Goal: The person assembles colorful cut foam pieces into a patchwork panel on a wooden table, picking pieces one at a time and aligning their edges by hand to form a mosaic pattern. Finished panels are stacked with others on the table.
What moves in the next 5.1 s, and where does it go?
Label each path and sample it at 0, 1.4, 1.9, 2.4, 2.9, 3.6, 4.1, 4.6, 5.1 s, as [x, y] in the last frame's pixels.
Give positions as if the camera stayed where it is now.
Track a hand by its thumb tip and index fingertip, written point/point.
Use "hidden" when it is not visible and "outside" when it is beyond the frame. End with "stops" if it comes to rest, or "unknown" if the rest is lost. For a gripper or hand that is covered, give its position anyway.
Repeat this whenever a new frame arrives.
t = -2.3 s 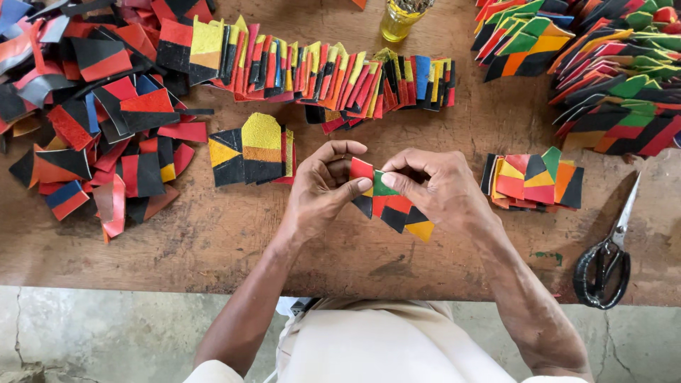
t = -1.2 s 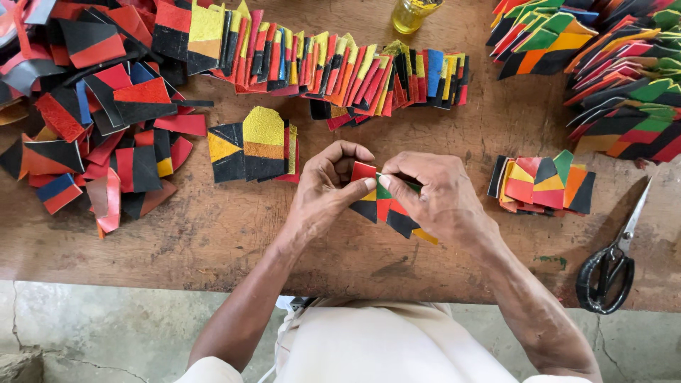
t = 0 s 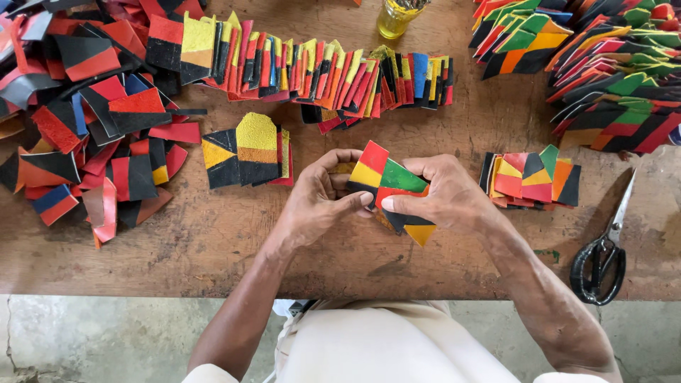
multicolor patchwork panel with yellow corners: [396, 194] [434, 202] [523, 177] [521, 178] [536, 180] stops
green, red and blue patchwork piece: hidden hidden hidden hidden hidden [429, 81] [432, 78] [452, 98] [467, 145]
left hand: [371, 195]/[367, 157] [384, 207]/[380, 180] unknown
right hand: [388, 206]/[390, 194] [448, 197]/[444, 180] [525, 171]/[533, 160] [523, 172]/[541, 148] [437, 107]/[442, 97] [415, 85]/[416, 63] [411, 81]/[416, 62] [469, 111]/[474, 91] [486, 165]/[496, 147]

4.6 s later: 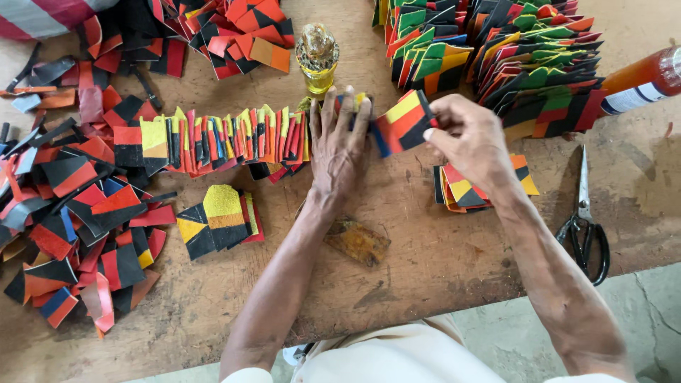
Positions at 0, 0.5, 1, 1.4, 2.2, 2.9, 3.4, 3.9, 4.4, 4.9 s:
green, red and blue patchwork piece: [402, 122] [419, 162] [356, 216] [363, 221] [365, 225] [364, 222] [365, 224] [367, 225] [368, 223] [374, 223]
small red and black patchwork piece: hidden hidden [336, 243] [340, 248] [287, 236] stops
rusty rectangular metal plate: [347, 238] [354, 234] [357, 196] [346, 207] [324, 229] stops
left hand: [369, 120]/[371, 74] [337, 250]/[337, 211] [325, 247]/[317, 225] [336, 251]/[335, 232] [300, 256]/[284, 232] [364, 253]/[361, 217] [364, 254]/[361, 219] [367, 254]/[365, 215] [316, 267]/[304, 209] [311, 276]/[304, 212]
right hand: [421, 129]/[420, 111] [444, 176]/[445, 158] [376, 236]/[364, 212] [370, 232]/[364, 189] [378, 223]/[384, 203] [415, 218]/[410, 189] [411, 223]/[406, 197] [395, 219]/[384, 198] [369, 253]/[361, 216] [377, 249]/[361, 221]

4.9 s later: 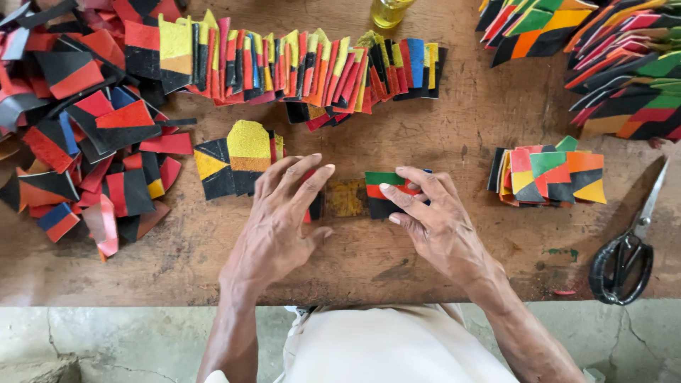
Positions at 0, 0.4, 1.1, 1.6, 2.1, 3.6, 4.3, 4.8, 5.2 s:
small red and black patchwork piece: [313, 204] [313, 204] [348, 200] [355, 199] [356, 198] [364, 188] [361, 178] [360, 189] [360, 193]
left hand: [321, 235]/[328, 169] [311, 230]/[309, 163] [355, 237]/[354, 185] [351, 232]/[349, 177] [351, 233]/[346, 167] [368, 192]/[362, 157] [374, 177]/[367, 148] stops
right hand: [394, 220]/[384, 188] [394, 219]/[380, 187] [394, 218]/[377, 187] [394, 220]/[375, 189] [393, 222]/[374, 191] [397, 187]/[391, 168] [390, 173]/[392, 157] [389, 183]/[390, 165] [387, 181]/[391, 169]

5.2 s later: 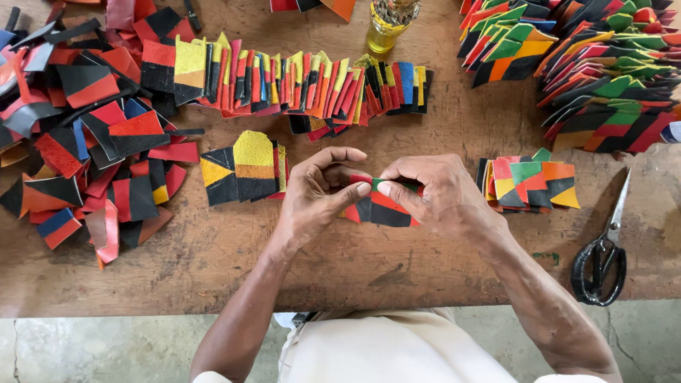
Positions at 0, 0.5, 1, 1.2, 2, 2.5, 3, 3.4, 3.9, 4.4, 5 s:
green, red and blue patchwork piece: [396, 202] [394, 203] [397, 202] [391, 184] [415, 161] [412, 161] [411, 159] [410, 156] [410, 161] [415, 166] [443, 197]
small red and black patchwork piece: [358, 199] [355, 200] [351, 204] [342, 192] [361, 168] [357, 166] [356, 163] [356, 160] [358, 161] [360, 169] [395, 193]
left hand: [368, 189]/[362, 158] [366, 188]/[362, 165] [364, 188]/[358, 168] [353, 171]/[341, 151] [372, 185]/[376, 159] [372, 182]/[376, 163] [371, 184]/[373, 160] [375, 186]/[375, 162] [377, 179]/[371, 154] [375, 173]/[384, 168] [391, 222]/[391, 189]
right hand: [381, 189]/[385, 179] [380, 191]/[384, 180] [387, 193]/[384, 161] [407, 207]/[393, 175] [401, 181]/[404, 165] [397, 179]/[398, 167] [393, 184]/[395, 167] [391, 182]/[395, 163] [385, 180]/[390, 168] [391, 176]/[391, 168] [452, 206]/[461, 190]

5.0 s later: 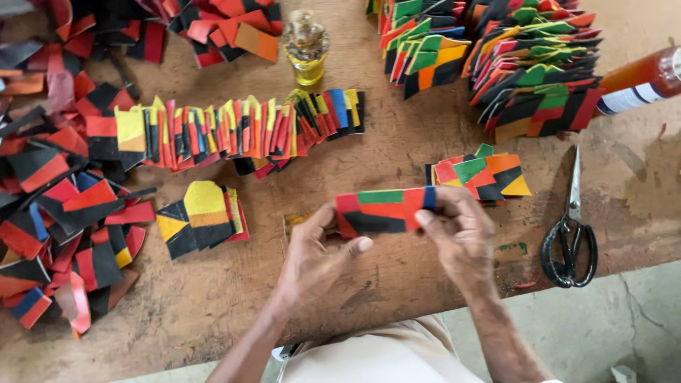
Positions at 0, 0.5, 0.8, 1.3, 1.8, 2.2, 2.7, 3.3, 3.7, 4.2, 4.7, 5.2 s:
green, red and blue patchwork piece: [395, 210] [487, 177] [489, 170] stops
small red and black patchwork piece: [348, 215] [446, 180] [452, 174] stops
patchwork piece with rounded tab and yellow triangle: [195, 220] [195, 220] [195, 220] [195, 220] [195, 220] [195, 220] [208, 218] [213, 222] [217, 231] [220, 239] [215, 267] [258, 244]
black patchwork piece with red triangle: hidden hidden hidden hidden hidden hidden hidden hidden hidden [250, 247] [256, 261] [298, 279]
red, black and yellow patchwork piece: hidden hidden hidden hidden hidden hidden hidden hidden [244, 222] [234, 216] [225, 226] [212, 230]
left hand: [365, 239]/[361, 206] [442, 246]/[433, 185] [432, 251]/[431, 194] [367, 193]/[370, 164] [361, 141]/[349, 99] [361, 153]/[351, 116] [237, 225]/[201, 191] [245, 227]/[227, 218] [244, 230]/[220, 215] [242, 237]/[229, 226] [248, 262]/[240, 241] [295, 291]/[290, 274]
right hand: [423, 212]/[428, 194] [477, 189]/[510, 162] [493, 180]/[530, 154] [389, 193]/[393, 164] [390, 141]/[398, 105] [387, 146]/[393, 107] [332, 216]/[322, 184] [289, 209]/[262, 180] [283, 218]/[249, 188] [292, 217]/[245, 195] [275, 216]/[242, 199] [307, 201]/[290, 196]

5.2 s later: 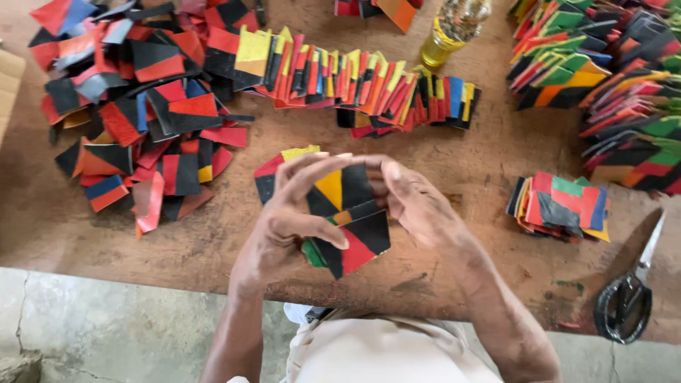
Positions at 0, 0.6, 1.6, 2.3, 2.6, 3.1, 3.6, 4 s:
patchwork piece with rounded tab and yellow triangle: [338, 200] [449, 196] [403, 208] [404, 205] [406, 205] [416, 206] [423, 202] [422, 203]
black patchwork piece with red triangle: [356, 246] [388, 230] [316, 210] [316, 210] [316, 210] [329, 216] [341, 218] [340, 227]
left hand: [342, 257]/[348, 239] [375, 234]/[374, 219] [392, 241]/[402, 196] [396, 243]/[408, 204] [397, 241]/[411, 203] [345, 229]/[349, 186] [355, 236]/[361, 184] [358, 235]/[369, 200]
right hand: [374, 177]/[355, 166] [449, 209]/[461, 185] [465, 213]/[460, 189] [461, 215]/[455, 192] [461, 215]/[463, 187] [408, 232]/[409, 197] [406, 234]/[401, 196] [403, 232]/[399, 195]

